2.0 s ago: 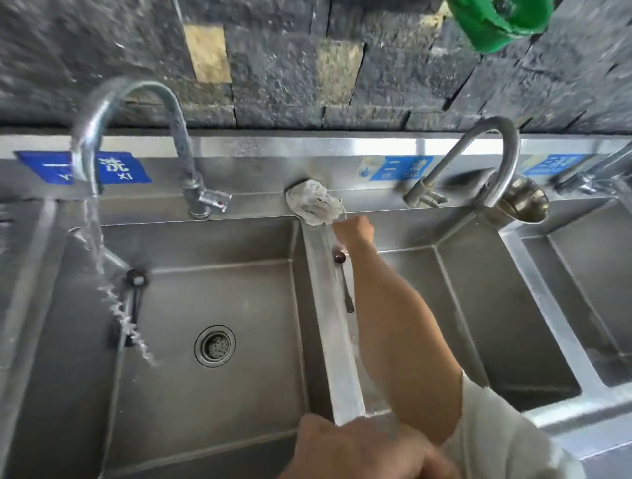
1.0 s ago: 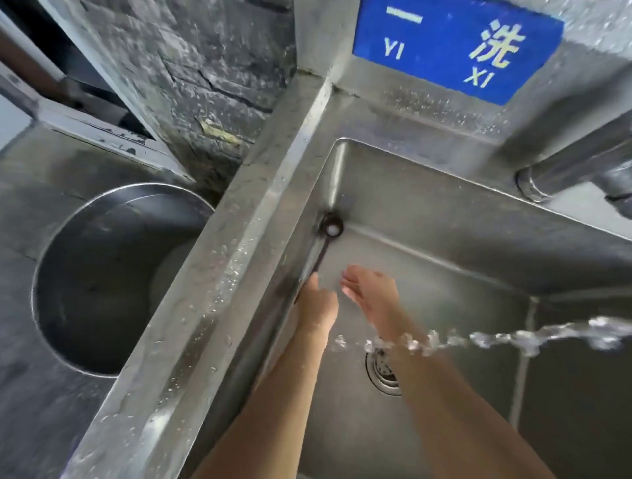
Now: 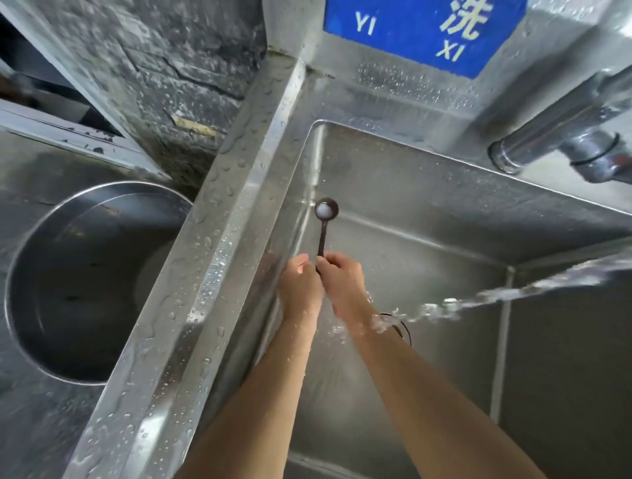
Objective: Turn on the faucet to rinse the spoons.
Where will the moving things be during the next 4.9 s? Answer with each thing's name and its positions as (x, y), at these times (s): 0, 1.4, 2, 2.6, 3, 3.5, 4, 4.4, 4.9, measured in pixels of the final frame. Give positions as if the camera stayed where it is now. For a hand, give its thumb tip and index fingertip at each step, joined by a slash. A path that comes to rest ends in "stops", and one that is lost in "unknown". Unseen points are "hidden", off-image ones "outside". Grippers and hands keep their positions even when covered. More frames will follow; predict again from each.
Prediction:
dark brown long-handled measuring spoon: (322, 243) (468, 373) (501, 350) (478, 367) (453, 368) (424, 370) (449, 240) (531, 115) (455, 297)
left hand: (306, 264)/(311, 261) (590, 413)/(623, 417) outside (558, 369)/(605, 391) (528, 375)/(550, 387) (459, 363)/(486, 356) (537, 199)/(559, 181) outside (537, 274)/(526, 248)
right hand: (319, 266)/(314, 276) outside outside outside outside outside (476, 398)/(456, 396) (616, 293)/(607, 263) outside

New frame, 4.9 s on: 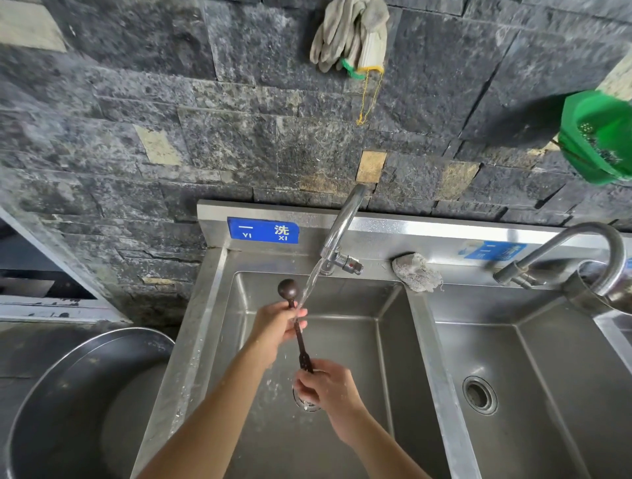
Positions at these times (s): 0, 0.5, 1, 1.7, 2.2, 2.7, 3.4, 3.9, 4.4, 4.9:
dark brown long-handled measuring spoon: (298, 333) (294, 371) (295, 377) (298, 379) (295, 379) (288, 310) (290, 298) (298, 356) (300, 349) (288, 283)
left hand: (301, 314)/(300, 307) (292, 358)/(298, 350) (297, 358)/(298, 351) (301, 360)/(295, 350) (297, 361)/(292, 351) (286, 294)/(284, 286) (289, 279)/(288, 273) (296, 337)/(298, 336) (297, 326)/(298, 328) (287, 264)/(286, 258)
right hand: (301, 380)/(298, 380) (293, 428)/(297, 425) (299, 438)/(304, 441) (311, 432)/(300, 427) (309, 434)/(293, 431) (299, 354)/(285, 352) (301, 336)/(289, 338) (315, 414)/(310, 408) (310, 396)/(306, 397) (297, 321)/(286, 323)

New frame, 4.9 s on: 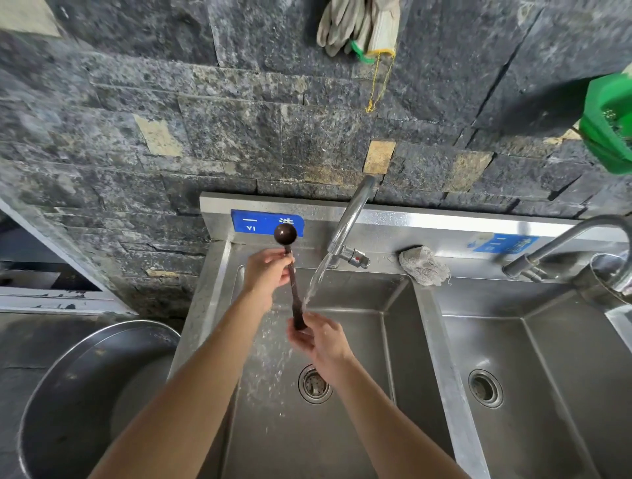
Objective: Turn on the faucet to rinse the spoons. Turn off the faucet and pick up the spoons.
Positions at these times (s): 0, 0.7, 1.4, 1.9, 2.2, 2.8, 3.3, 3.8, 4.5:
dark brown long-handled measuring spoon: (293, 278) (327, 345) (473, 346) (497, 331) (484, 334) (451, 339) stops
left hand: (292, 258)/(292, 252) (315, 330)/(312, 325) (465, 337)/(466, 338) (506, 335)/(500, 333) (486, 346)/(495, 349) (450, 341)/(451, 336) (461, 337)/(465, 331) (449, 308)/(452, 307) (324, 259)/(320, 238)
right hand: (302, 317)/(292, 319) (342, 370)/(332, 377) (487, 361)/(480, 361) (503, 350)/(500, 349) (491, 350)/(485, 350) (457, 347)/(452, 349) (460, 339)/(454, 341) (455, 307)/(451, 306) (352, 273)/(371, 254)

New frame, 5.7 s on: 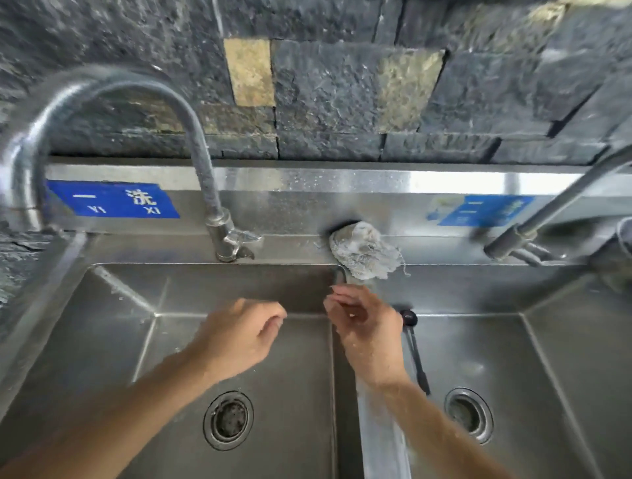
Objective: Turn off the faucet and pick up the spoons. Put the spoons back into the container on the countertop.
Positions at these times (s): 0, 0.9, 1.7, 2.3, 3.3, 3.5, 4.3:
dark brown long-handled measuring spoon: (416, 351) (416, 351) (418, 348) (431, 335) (471, 308) (492, 293) outside
dark brown long-handled measuring spoon: (420, 336) (420, 336) (408, 344) (417, 335) (470, 298) (488, 289) hidden
left hand: (278, 318)/(284, 316) (410, 336)/(396, 317) (397, 343)/(395, 344) (398, 355)/(402, 347) (438, 295)/(430, 288) (440, 287)/(433, 277) outside
right hand: (329, 304)/(332, 291) (437, 337)/(431, 328) (416, 344)/(414, 342) (440, 348)/(434, 343) (457, 300)/(456, 293) (477, 283)/(476, 278) outside

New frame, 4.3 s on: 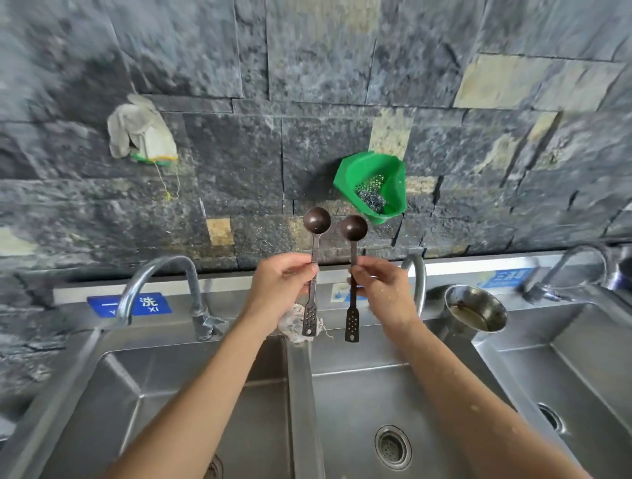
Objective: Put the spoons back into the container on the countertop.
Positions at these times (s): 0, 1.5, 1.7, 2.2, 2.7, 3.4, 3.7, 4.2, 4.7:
dark brown long-handled measuring spoon: (354, 276) outside hidden hidden hidden hidden hidden hidden hidden
dark brown long-handled measuring spoon: (313, 270) outside outside hidden hidden hidden hidden hidden hidden
left hand: (318, 268)/(316, 257) outside outside unknown
right hand: (355, 270)/(352, 264) outside unknown

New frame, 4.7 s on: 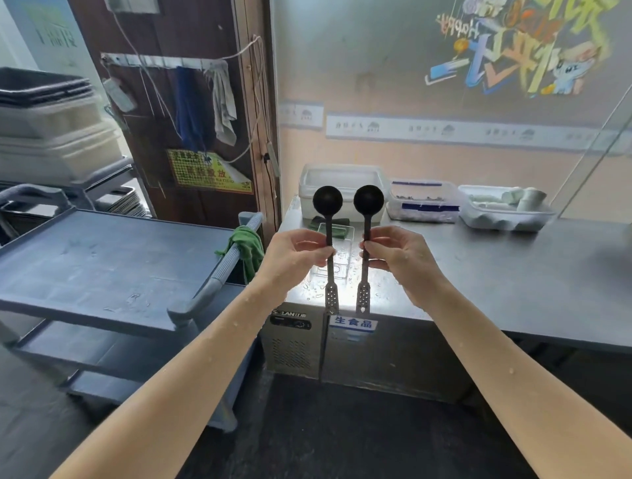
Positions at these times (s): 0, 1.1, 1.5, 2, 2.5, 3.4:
dark brown long-handled measuring spoon: (366, 249) (337, 177) (339, 177) (348, 199) (340, 239) (341, 251)
dark brown long-handled measuring spoon: (330, 249) (316, 175) (316, 173) (333, 193) (327, 240) (326, 244)
left hand: (333, 249)/(331, 242) (316, 177)/(317, 172) (319, 173)/(320, 169) (335, 192)/(336, 190) (326, 238)/(329, 240) (325, 247)/(326, 241)
right hand: (364, 242)/(362, 237) (336, 174)/(335, 170) (337, 173)/(338, 171) (347, 196)/(346, 193) (345, 238)/(340, 240) (345, 249)/(342, 249)

